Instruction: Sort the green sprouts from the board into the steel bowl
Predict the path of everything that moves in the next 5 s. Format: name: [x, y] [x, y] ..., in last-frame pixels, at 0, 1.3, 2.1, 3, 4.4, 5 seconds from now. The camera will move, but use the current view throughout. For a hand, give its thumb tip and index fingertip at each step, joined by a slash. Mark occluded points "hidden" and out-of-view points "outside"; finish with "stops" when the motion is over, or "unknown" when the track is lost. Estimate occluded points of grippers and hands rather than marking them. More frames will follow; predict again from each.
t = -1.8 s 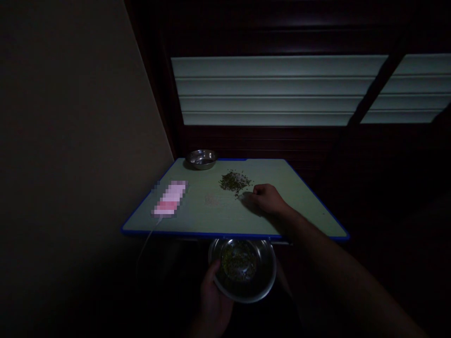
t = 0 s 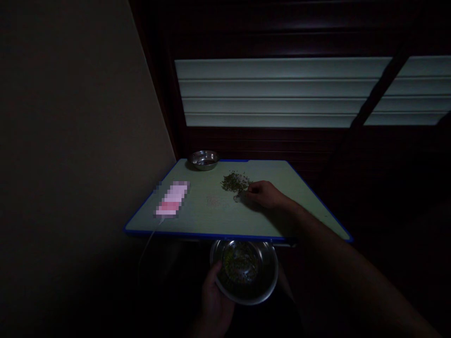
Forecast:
clear plastic scraper: [242, 196] [239, 200] [239, 202] [239, 203] [237, 208] [238, 208]
right hand: [246, 196]/[251, 199] [244, 199]/[246, 200] [244, 200]/[245, 201] [246, 203]/[244, 204] [246, 207]/[247, 207] [244, 208]/[248, 209]

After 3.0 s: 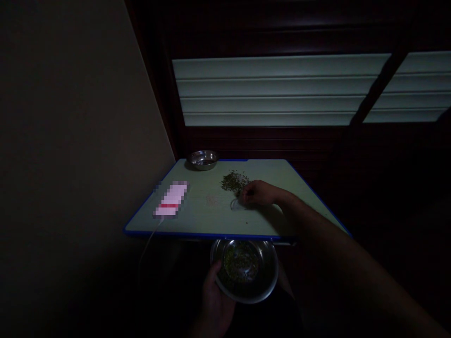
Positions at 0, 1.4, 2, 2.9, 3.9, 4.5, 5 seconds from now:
clear plastic scraper: [238, 203] [236, 207] [237, 207] [231, 224] [250, 195] [243, 200] [224, 199]
right hand: [245, 202]/[244, 203] [245, 206]/[247, 206] [244, 207]/[247, 208] [239, 222]/[243, 222] [256, 195]/[257, 199] [243, 199]/[248, 204] [226, 196]/[228, 201]

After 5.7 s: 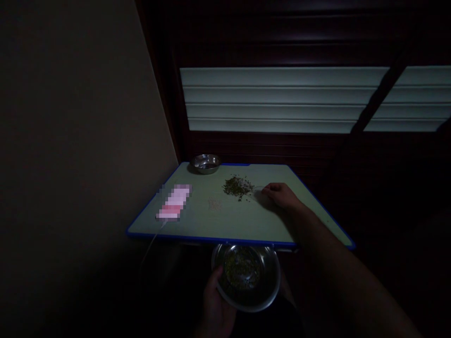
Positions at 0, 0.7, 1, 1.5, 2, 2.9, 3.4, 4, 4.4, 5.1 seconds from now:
clear plastic scraper: [256, 192] [253, 197] [250, 199] [247, 205] [241, 209] [240, 198] [239, 201] [251, 195] [247, 197] [236, 205]
right hand: [260, 188]/[263, 194] [259, 195]/[261, 198] [256, 199]/[259, 201] [251, 201]/[252, 205] [244, 206]/[247, 210] [247, 197]/[245, 198] [247, 198]/[245, 200] [256, 194]/[257, 198] [250, 197]/[255, 200] [240, 204]/[241, 207]

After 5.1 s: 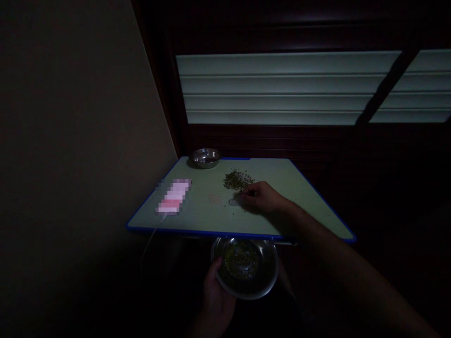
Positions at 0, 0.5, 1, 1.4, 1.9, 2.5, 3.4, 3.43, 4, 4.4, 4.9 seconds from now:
clear plastic scraper: [236, 199] [229, 199] [229, 201] [230, 204] [227, 204] [235, 203] [240, 192] [246, 189] stops
right hand: [240, 198]/[241, 201] [236, 200]/[232, 200] [237, 201]/[233, 203] [238, 203]/[233, 204] [235, 203]/[230, 204] [246, 200]/[242, 201] [247, 192]/[250, 193] [249, 188]/[251, 191] stops

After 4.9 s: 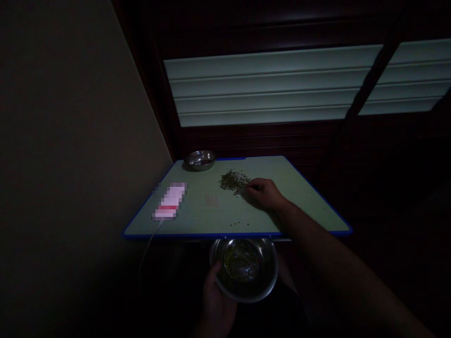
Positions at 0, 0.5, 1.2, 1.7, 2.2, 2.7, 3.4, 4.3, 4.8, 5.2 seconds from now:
clear plastic scraper: [240, 189] [241, 188] [238, 189] [239, 192] [239, 191] [239, 192] [235, 195] [235, 221] [235, 227] [231, 221]
right hand: [247, 189]/[244, 189] [246, 188]/[243, 188] [244, 189]/[241, 189] [245, 190]/[242, 189] [246, 190]/[243, 190] [247, 189]/[242, 189] [242, 191]/[238, 188] [239, 217]/[238, 216] [241, 223]/[241, 221] [241, 217]/[242, 214]

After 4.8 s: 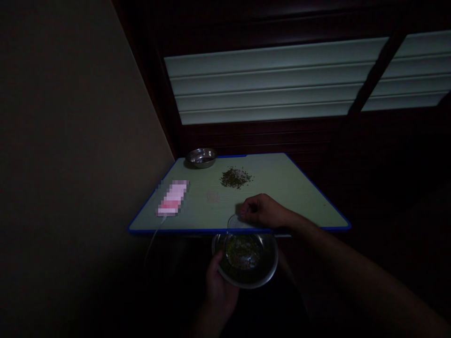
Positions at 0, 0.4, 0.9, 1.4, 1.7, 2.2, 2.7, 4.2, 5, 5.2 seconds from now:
clear plastic scraper: [237, 223] [233, 217] [249, 179] [246, 180] [243, 184] [243, 188] [252, 188] [250, 191] stops
right hand: [242, 219]/[242, 217] [242, 213]/[243, 210] [256, 179]/[254, 179] [256, 183]/[251, 180] [253, 185]/[248, 183] [252, 185]/[250, 185] [260, 190]/[261, 189] [257, 191]/[258, 191] stops

